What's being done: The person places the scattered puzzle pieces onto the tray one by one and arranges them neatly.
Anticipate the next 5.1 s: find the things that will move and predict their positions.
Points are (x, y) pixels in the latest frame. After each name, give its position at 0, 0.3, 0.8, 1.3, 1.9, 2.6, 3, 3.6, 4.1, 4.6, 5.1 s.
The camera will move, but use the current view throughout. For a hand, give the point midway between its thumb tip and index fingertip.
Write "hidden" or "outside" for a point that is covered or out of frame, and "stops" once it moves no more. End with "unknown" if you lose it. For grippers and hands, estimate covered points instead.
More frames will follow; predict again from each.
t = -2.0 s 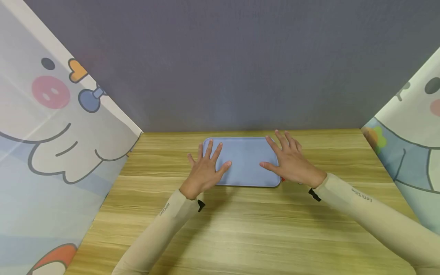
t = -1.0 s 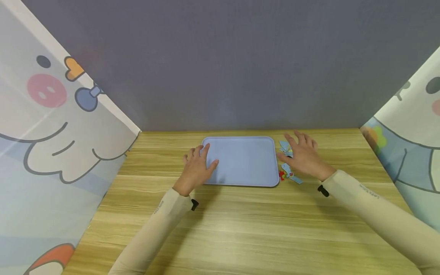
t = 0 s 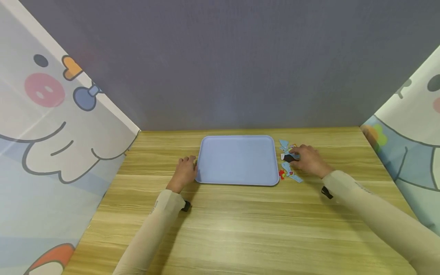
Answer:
light blue tapered puzzle piece with dark mark: (291, 157) (290, 157) (287, 157) (284, 151) (261, 150) (259, 156) (256, 160) (255, 160) (253, 160) (246, 159) (235, 156)
right hand: (293, 159) (291, 159) (289, 159) (285, 154) (261, 154) (262, 158) (261, 162) (259, 162) (252, 164) (245, 162) (233, 158)

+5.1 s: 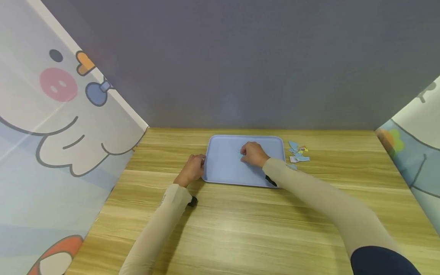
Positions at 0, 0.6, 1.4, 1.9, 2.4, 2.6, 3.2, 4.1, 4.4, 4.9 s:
light blue tapered puzzle piece with dark mark: (243, 157) (232, 151) (225, 148) stops
right hand: (241, 158) (230, 152) (223, 146) (247, 140) (268, 137) (278, 137) (302, 141) (301, 157) stops

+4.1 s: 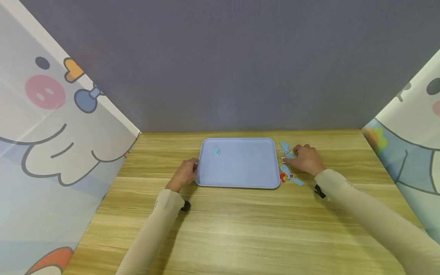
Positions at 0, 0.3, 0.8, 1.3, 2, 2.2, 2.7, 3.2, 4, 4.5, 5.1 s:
long blue puzzle piece with white end: (287, 160) (288, 158) (291, 157) (290, 155) (268, 151) (260, 151) (239, 153) (231, 154) (228, 152) stops
right hand: (291, 157) (290, 157) (293, 157) (293, 157) (269, 152) (260, 153) (238, 155) (230, 155) (228, 152) (239, 148) (267, 143)

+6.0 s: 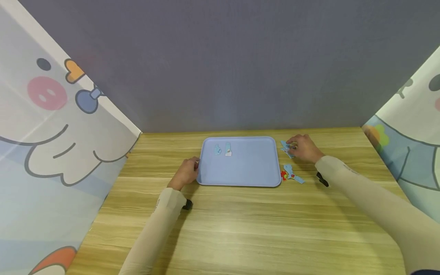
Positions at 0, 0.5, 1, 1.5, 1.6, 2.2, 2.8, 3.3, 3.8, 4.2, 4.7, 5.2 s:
light blue triangular puzzle piece: (285, 144) (285, 144) (279, 140) (260, 144) (256, 145) (243, 148) (239, 149) stops
right hand: (290, 148) (287, 146) (281, 144) (262, 147) (257, 148) (242, 152) (238, 153) (240, 150) (256, 146) (270, 144) (286, 151) (294, 154)

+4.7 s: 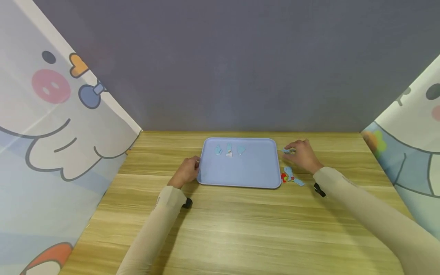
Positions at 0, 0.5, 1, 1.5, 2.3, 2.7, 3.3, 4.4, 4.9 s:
blue puzzle piece with yellow pattern: (293, 151) (296, 154) (294, 153) (294, 153) (275, 150) (264, 148) (254, 149) stops
right hand: (287, 153) (295, 156) (295, 156) (295, 156) (274, 153) (263, 153) (255, 154) (254, 152) (265, 149)

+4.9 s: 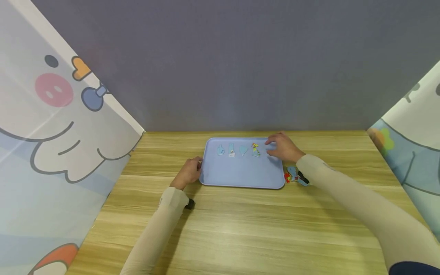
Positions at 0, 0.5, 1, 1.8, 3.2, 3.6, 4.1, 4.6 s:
small light blue puzzle piece: (290, 150) (290, 150) (290, 151) (289, 149) (267, 151) stops
right hand: (268, 149) (280, 152) (292, 153) (291, 151) (268, 153) (268, 154) (282, 154) (293, 175)

